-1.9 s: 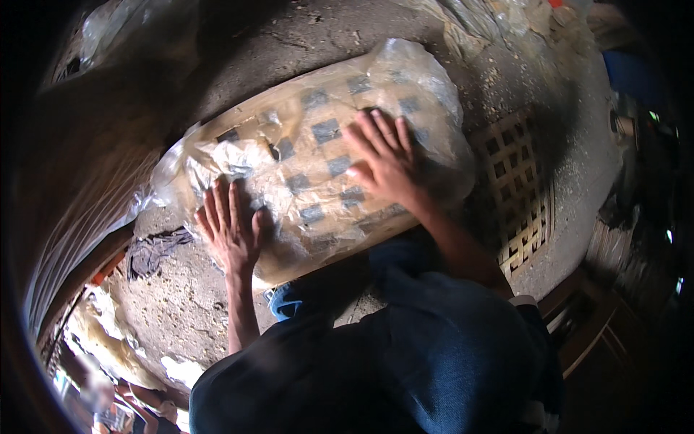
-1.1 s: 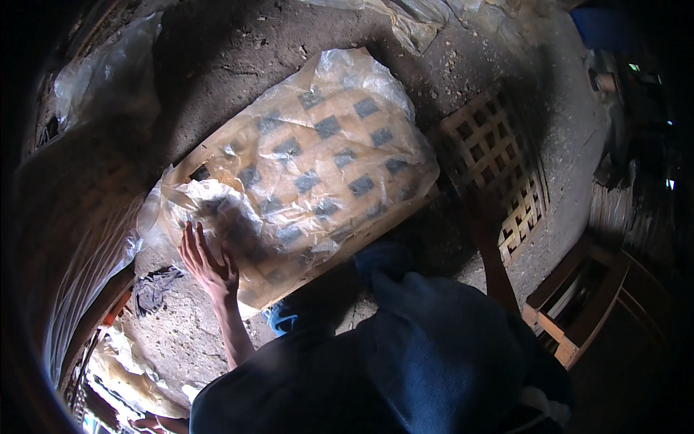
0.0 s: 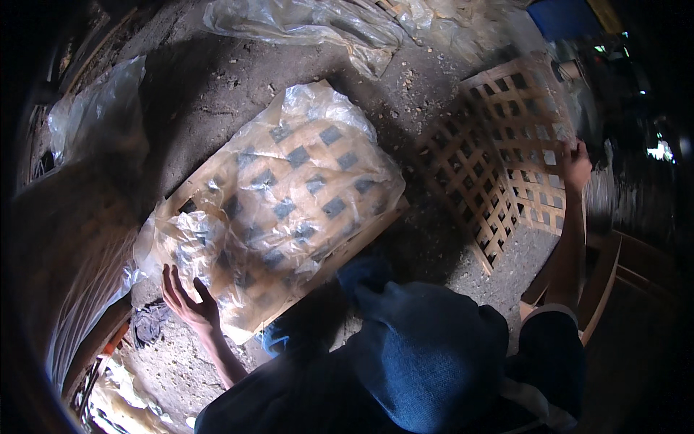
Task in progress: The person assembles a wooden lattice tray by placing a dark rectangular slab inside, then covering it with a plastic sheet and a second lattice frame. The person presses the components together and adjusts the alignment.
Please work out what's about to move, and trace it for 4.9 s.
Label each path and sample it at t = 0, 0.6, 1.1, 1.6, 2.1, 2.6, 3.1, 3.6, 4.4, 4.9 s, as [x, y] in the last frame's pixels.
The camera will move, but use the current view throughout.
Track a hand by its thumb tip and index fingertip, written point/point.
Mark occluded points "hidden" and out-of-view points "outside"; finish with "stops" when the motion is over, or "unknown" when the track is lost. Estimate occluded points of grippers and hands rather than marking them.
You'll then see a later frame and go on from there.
woven bamboo lattice tray: [525, 139] [470, 85] [327, 59] [154, 161] [166, 154] [186, 157] [194, 171] [193, 165] [196, 167] [187, 162]
left hand: [190, 277]/[171, 264] [181, 281]/[160, 268] [149, 284]/[123, 224] [135, 287]/[168, 276] [140, 260]/[176, 255] [153, 271]/[187, 265] [166, 278]/[199, 272] [156, 290]/[188, 279] [173, 289]/[209, 277] [171, 285]/[206, 274]
right hand: [563, 139]/[573, 138] [545, 77]/[554, 72] outside [102, 70]/[95, 43] [115, 66]/[111, 44] [167, 28]/[167, 15] [160, 85]/[150, 64] outside [200, 17]/outside outside

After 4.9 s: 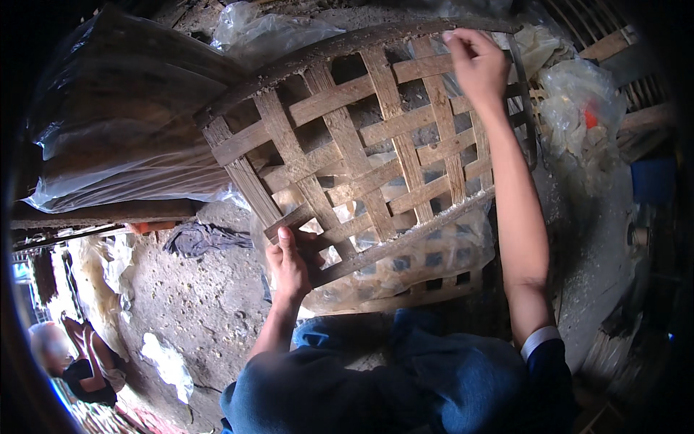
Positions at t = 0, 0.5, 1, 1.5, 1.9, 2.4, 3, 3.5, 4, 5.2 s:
woven bamboo lattice tray: [380, 150] [392, 161] [400, 163] [401, 161] [398, 154] [392, 159] [389, 172] [394, 177] [387, 171] [389, 189]
left hand: [280, 228]/[310, 241] [260, 239]/[290, 251] [292, 248]/[316, 252] [300, 259]/[320, 255] [296, 265]/[314, 257] [273, 242]/[301, 258] [302, 238]/[326, 258] [311, 240]/[334, 263] [293, 237]/[319, 260] [297, 242]/[317, 268]
right hand: [452, 36]/[455, 34] [559, 89]/[567, 88] [510, 77]/[524, 76] [521, 75]/[527, 74] [520, 65]/[525, 61] [567, 96]/[551, 93] [431, 82]/[452, 73] [447, 81]/[454, 82] [452, 73]/[456, 76] [404, 160]/[414, 157]

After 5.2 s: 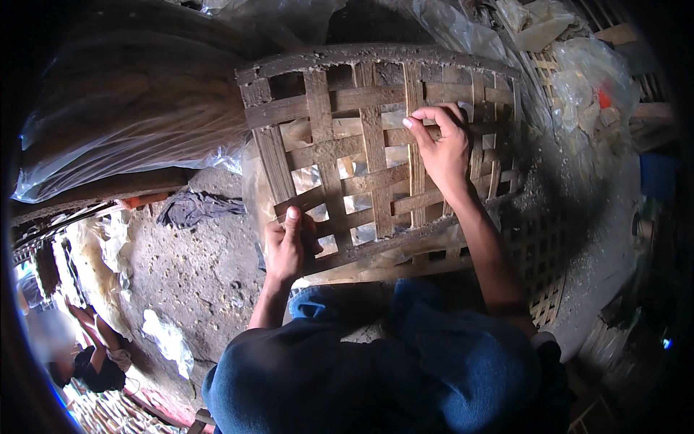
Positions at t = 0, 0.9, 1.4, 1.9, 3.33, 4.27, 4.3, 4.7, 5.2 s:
woven bamboo lattice tray: [390, 152] [387, 163] [381, 190] [374, 196] [371, 199] [377, 201] [376, 201] [373, 202] [372, 207]
left hand: [291, 208]/[313, 235] [246, 209]/[270, 235] [249, 219]/[267, 242] [264, 233]/[266, 243] [254, 238]/[251, 230] [256, 239]/[255, 232] [255, 240]/[254, 233] [252, 241]/[256, 238] [254, 257]/[258, 255]
right hand: [407, 122]/[419, 118] [567, 128]/[572, 118] [514, 156]/[522, 150] [505, 160]/[513, 152] [391, 215]/[393, 208] [542, 135]/[539, 130] [542, 136]/[540, 132] [463, 151]/[464, 144] [468, 241]/[470, 235]

